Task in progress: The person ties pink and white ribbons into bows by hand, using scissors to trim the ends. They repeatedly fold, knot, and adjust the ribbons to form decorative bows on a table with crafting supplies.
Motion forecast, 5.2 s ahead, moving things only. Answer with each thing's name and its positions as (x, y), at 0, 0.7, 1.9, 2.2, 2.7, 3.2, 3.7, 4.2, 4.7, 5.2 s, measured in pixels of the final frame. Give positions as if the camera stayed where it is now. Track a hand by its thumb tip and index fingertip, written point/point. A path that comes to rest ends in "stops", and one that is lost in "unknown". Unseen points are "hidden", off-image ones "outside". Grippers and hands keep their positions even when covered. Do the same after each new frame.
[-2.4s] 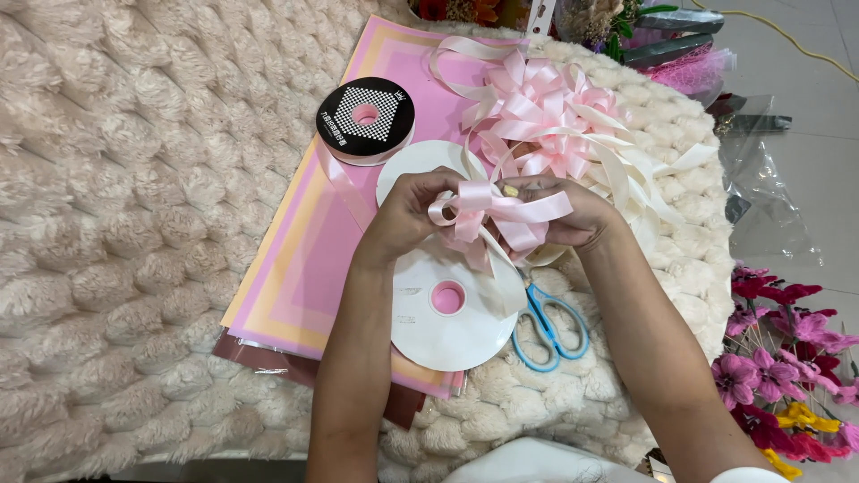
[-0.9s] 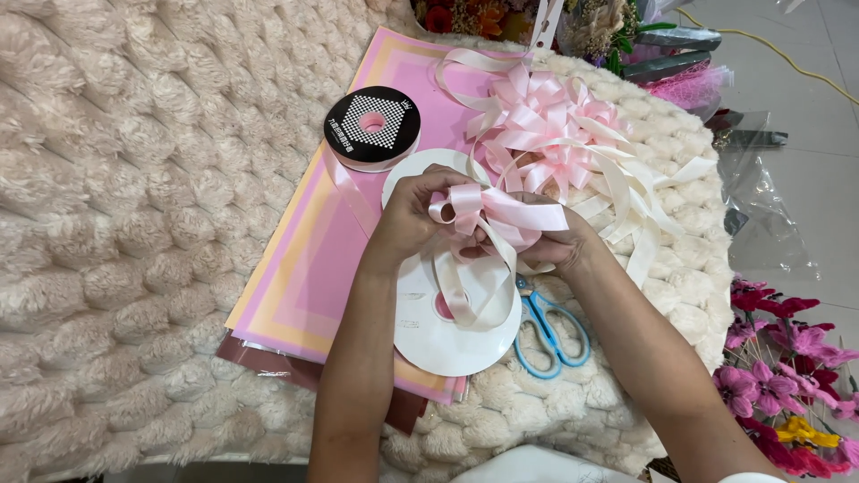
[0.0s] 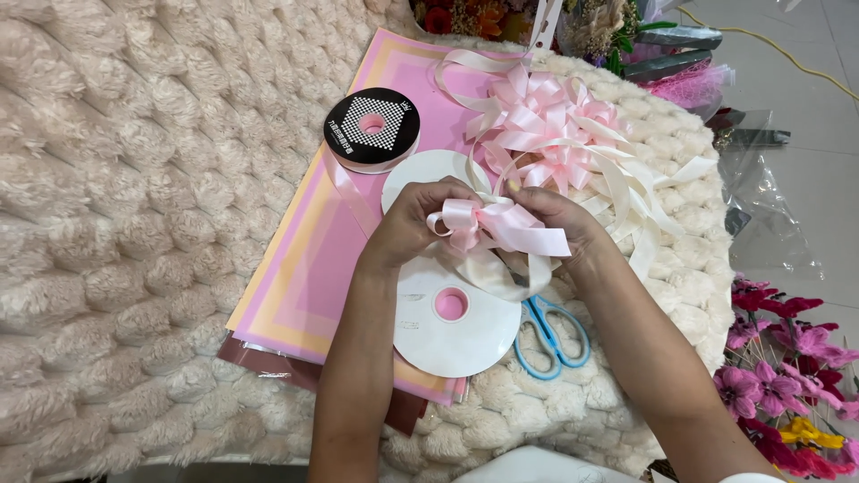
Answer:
pink ribbon bow with cream ties: (486, 224) (479, 254) (433, 293) (445, 336) (441, 283) (478, 287) (495, 228) (517, 203) (492, 215) (497, 205)
left hand: (472, 235)/(480, 214) (469, 257)/(479, 239) (419, 303)/(430, 280) (428, 351)/(438, 321) (430, 294)/(433, 279) (472, 289)/(482, 254) (455, 191)/(488, 177) (513, 260)/(502, 244) (542, 261)/(523, 247) (480, 255)/(466, 257)
right hand: (515, 189)/(488, 225) (494, 231)/(492, 252) (540, 152)/(536, 193) (557, 139)/(544, 171) (515, 180)/(505, 150) (485, 274)/(467, 248) (510, 232)/(498, 219) (514, 213)/(512, 205) (511, 212)/(516, 207) (517, 214)/(532, 210)

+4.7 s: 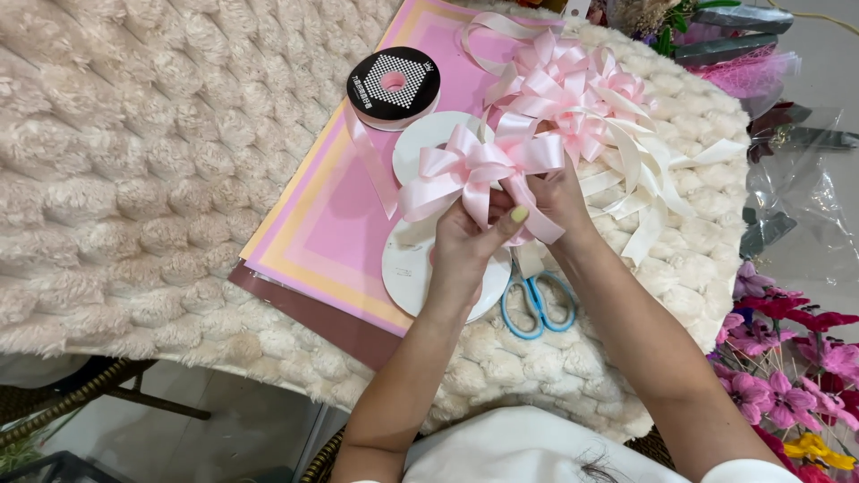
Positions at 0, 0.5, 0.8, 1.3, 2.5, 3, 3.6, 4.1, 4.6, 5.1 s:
pink ribbon bow with cream ties: (486, 166) (494, 159) (503, 156) (479, 154) (428, 150) (444, 151) (431, 151) (442, 156) stops
left hand: (524, 211)/(510, 198) (466, 200)/(454, 203) (452, 212)/(440, 174) (490, 170)/(481, 157) (459, 147)/(458, 146) (471, 153)/(476, 136) (454, 150)/(463, 137) (465, 158)/(469, 148) (465, 156)/(470, 148) (460, 161)/(485, 156)
right hand: (508, 168)/(513, 163) (518, 173)/(533, 171) (522, 174)/(533, 172) (505, 164)/(512, 161) (490, 193)/(487, 189) (490, 166)/(496, 144) (486, 180)/(488, 164) (496, 163)/(499, 159) (498, 166)/(490, 172) (506, 219)/(499, 203)

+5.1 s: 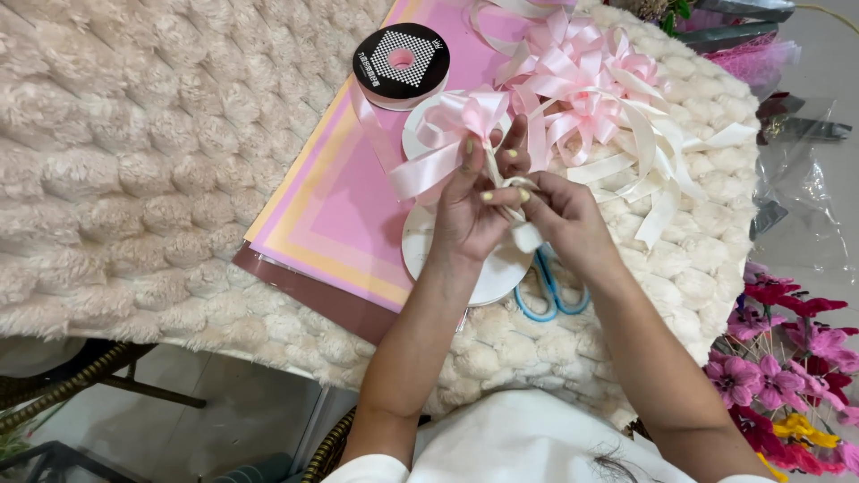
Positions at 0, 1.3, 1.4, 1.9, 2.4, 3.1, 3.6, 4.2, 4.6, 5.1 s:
pink ribbon bow with cream ties: (454, 134) (483, 186) (488, 188) (489, 189) (494, 174) (486, 231) (489, 185) (479, 46) (497, 50) (452, 69)
left hand: (478, 141)/(503, 136) (481, 233)/(477, 224) (485, 234)/(479, 236) (480, 231)/(455, 246) (466, 230)/(459, 235) (476, 276)/(464, 274) (461, 212)/(448, 234) (474, 92)/(472, 99) (469, 99)/(465, 101) (432, 91)/(430, 90)
right hand: (522, 202)/(516, 185) (542, 151)/(560, 186) (546, 162)/(566, 196) (550, 150)/(570, 176) (565, 160)/(575, 179) (536, 256)/(574, 263) (579, 219)/(648, 185) (495, 148)/(527, 166) (551, 77)/(573, 15) (544, 83)/(532, 74)

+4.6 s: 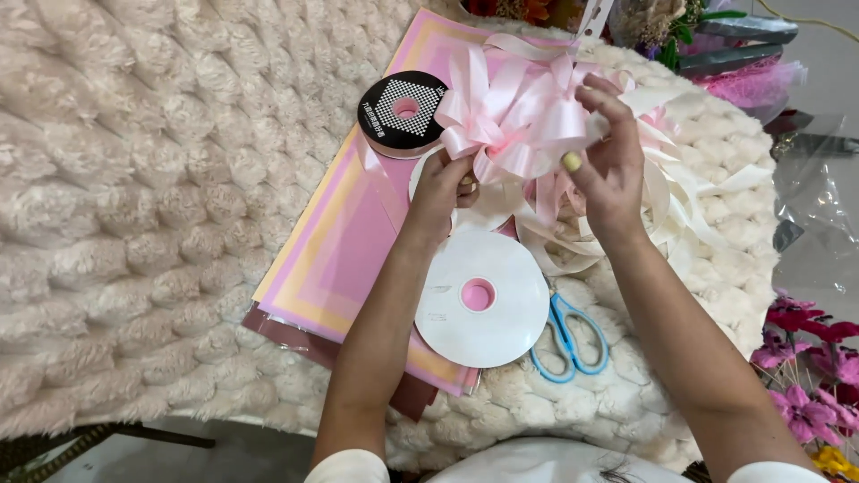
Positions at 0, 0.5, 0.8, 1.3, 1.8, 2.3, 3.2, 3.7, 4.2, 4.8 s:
pink ribbon bow with cream ties: (507, 118) (462, 124) (469, 135) (517, 174) (503, 178) (475, 127) hidden hidden outside (378, 47)
pink ribbon bow with cream ties: (573, 104) (573, 104) (573, 104) (573, 104) (573, 104) (573, 104) (563, 110) hidden hidden (448, 55)
pink ribbon bow with cream ties: (642, 148) (642, 148) (642, 148) (642, 148) (642, 148) (642, 148) (642, 148) (642, 148) (642, 148) (569, 177)
left hand: (479, 159)/(475, 161) (442, 155)/(440, 153) (450, 161)/(448, 170) (486, 201)/(490, 200) (467, 194)/(471, 193) (445, 152)/(451, 156) (390, 19)/(398, 24) (403, 50)/(404, 51) (364, 31)/(366, 30) (366, 53)/(355, 30)
right hand: (565, 153)/(585, 90) (557, 153)/(543, 140) (520, 186)/(514, 203) (540, 201)/(543, 132) (490, 255)/(485, 206) (532, 182)/(514, 162) (564, 143)/(566, 89) unknown

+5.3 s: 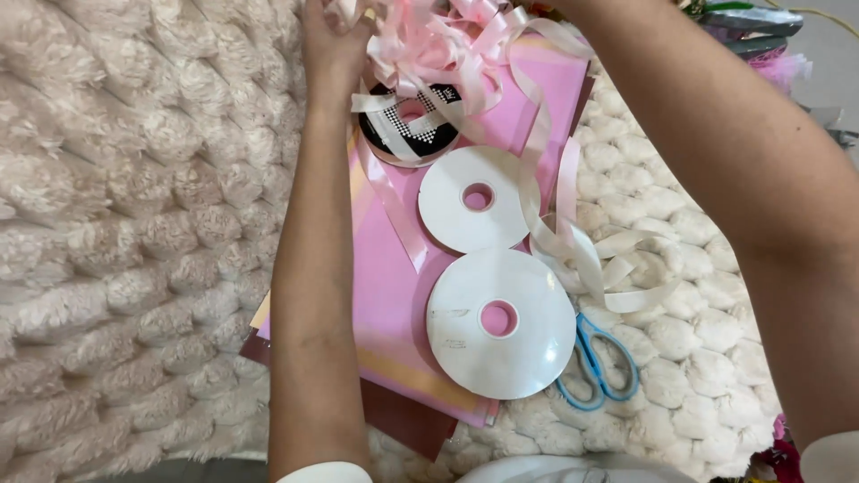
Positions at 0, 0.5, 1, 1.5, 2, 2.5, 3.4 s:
pink ribbon bow with cream ties: (481, 13) (466, 101) stops
black-labeled pink ribbon spool: (411, 114) (417, 120) (371, 85) (411, 122) (323, 241) (342, 263) (342, 263)
large white ribbon spool: (498, 319) (498, 319) (498, 319) (498, 319) (498, 319) (526, 308) (771, 221)
left hand: (362, 20)/outside (427, 166)/(423, 124) (311, 47)/(326, 36) (310, 129)/(368, 84) (275, 257)/(284, 227) (455, 275)/(459, 247) (546, 183)/(505, 124)
right hand: (509, 63)/(493, 75) (502, 131)/(478, 99) (508, 150)/(495, 119) (562, 221)/(549, 225) (644, 248)/(651, 190) (550, 346)/(530, 279) (812, 211)/(826, 198)

